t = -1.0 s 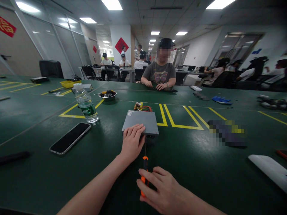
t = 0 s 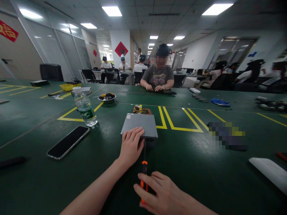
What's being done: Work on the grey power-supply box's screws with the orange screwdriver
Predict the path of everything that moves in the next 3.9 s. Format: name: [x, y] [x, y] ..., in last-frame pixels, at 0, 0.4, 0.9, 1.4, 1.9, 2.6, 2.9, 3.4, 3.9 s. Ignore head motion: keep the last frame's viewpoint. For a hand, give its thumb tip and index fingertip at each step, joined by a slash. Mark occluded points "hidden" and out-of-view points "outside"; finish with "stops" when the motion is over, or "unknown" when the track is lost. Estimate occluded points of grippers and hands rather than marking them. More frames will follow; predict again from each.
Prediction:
right hand: [141, 204]/[138, 189] [144, 205]/[143, 189] [148, 208]/[147, 186] [146, 206]/[144, 191] [143, 205]/[141, 188] [142, 203]/[143, 191] [141, 205]/[139, 186] [142, 209]/[139, 185] [143, 207]/[138, 183]

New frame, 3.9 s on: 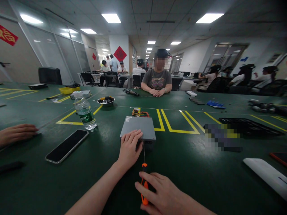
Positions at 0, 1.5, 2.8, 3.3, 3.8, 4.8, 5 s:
orange and black screwdriver: [144, 171] [147, 171] [146, 173] [159, 174] [158, 172] [154, 173] [154, 173]
left hand: [140, 142]/[143, 134] [141, 142]/[143, 134] [140, 142]/[143, 135] [140, 142]/[143, 135] [137, 143]/[141, 142] [135, 141]/[141, 138] [138, 143]/[142, 133]
right hand: [142, 209]/[137, 185] [147, 211]/[144, 184] [143, 207]/[140, 185] [159, 205]/[154, 189] [159, 202]/[153, 187] [153, 212]/[149, 185] [152, 207]/[148, 184]

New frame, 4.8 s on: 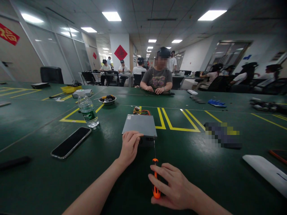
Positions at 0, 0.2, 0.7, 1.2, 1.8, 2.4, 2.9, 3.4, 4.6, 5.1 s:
orange and black screwdriver: [156, 167] [155, 168] [162, 165] [161, 166] [164, 165] [160, 166] [159, 166] [163, 165] [161, 166] [151, 166]
right hand: [155, 202]/[150, 179] [154, 199]/[149, 178] [172, 181]/[160, 170] [160, 179]/[159, 167] [166, 174]/[162, 166] [171, 179]/[157, 166] [159, 175]/[158, 164] [163, 175]/[163, 162] [159, 177]/[157, 171] [151, 179]/[145, 173]

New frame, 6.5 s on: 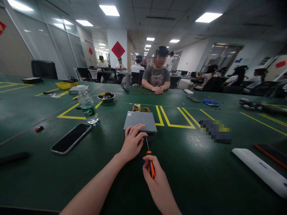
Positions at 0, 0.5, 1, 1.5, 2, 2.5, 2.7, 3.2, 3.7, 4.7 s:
left hand: [141, 138]/[147, 135] [146, 142]/[147, 142] [140, 137]/[146, 128] [140, 136]/[144, 128] [141, 136]/[145, 129] stops
right hand: [145, 167]/[143, 161] [149, 169]/[150, 154] [154, 177]/[146, 177] [150, 181]/[142, 175] [149, 180]/[143, 174] [152, 179]/[146, 173] [150, 180]/[148, 175] [149, 181]/[145, 172] [150, 181]/[145, 171] [151, 184]/[147, 170]

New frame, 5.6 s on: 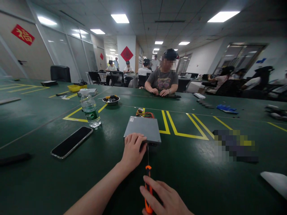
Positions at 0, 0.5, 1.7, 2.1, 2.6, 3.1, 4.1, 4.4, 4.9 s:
orange and black screwdriver: [148, 175] [148, 174] [146, 175] [147, 175] [164, 181] [163, 178] [162, 175] [166, 175] [170, 175]
right hand: [146, 206]/[143, 189] [147, 209]/[143, 190] [143, 192]/[144, 184] [145, 179]/[147, 179] [164, 184]/[161, 181] [165, 181]/[161, 181] [156, 188]/[162, 178] [164, 182]/[166, 179] [166, 190]/[166, 175]

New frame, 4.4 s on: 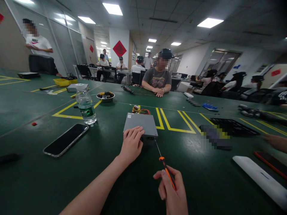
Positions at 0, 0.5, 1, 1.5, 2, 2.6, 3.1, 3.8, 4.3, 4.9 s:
orange and black screwdriver: [164, 164] [167, 163] [163, 164] [166, 163] [165, 164] [159, 165] [159, 168] [155, 164] [157, 164] [152, 166]
right hand: [163, 169]/[163, 167] [165, 175]/[164, 163] [165, 172]/[164, 170] [167, 176]/[167, 166] [164, 170]/[165, 169] [161, 171]/[155, 172] [158, 177]/[158, 175] [154, 173]/[154, 170] [159, 170]/[155, 163] [156, 171]/[151, 168]

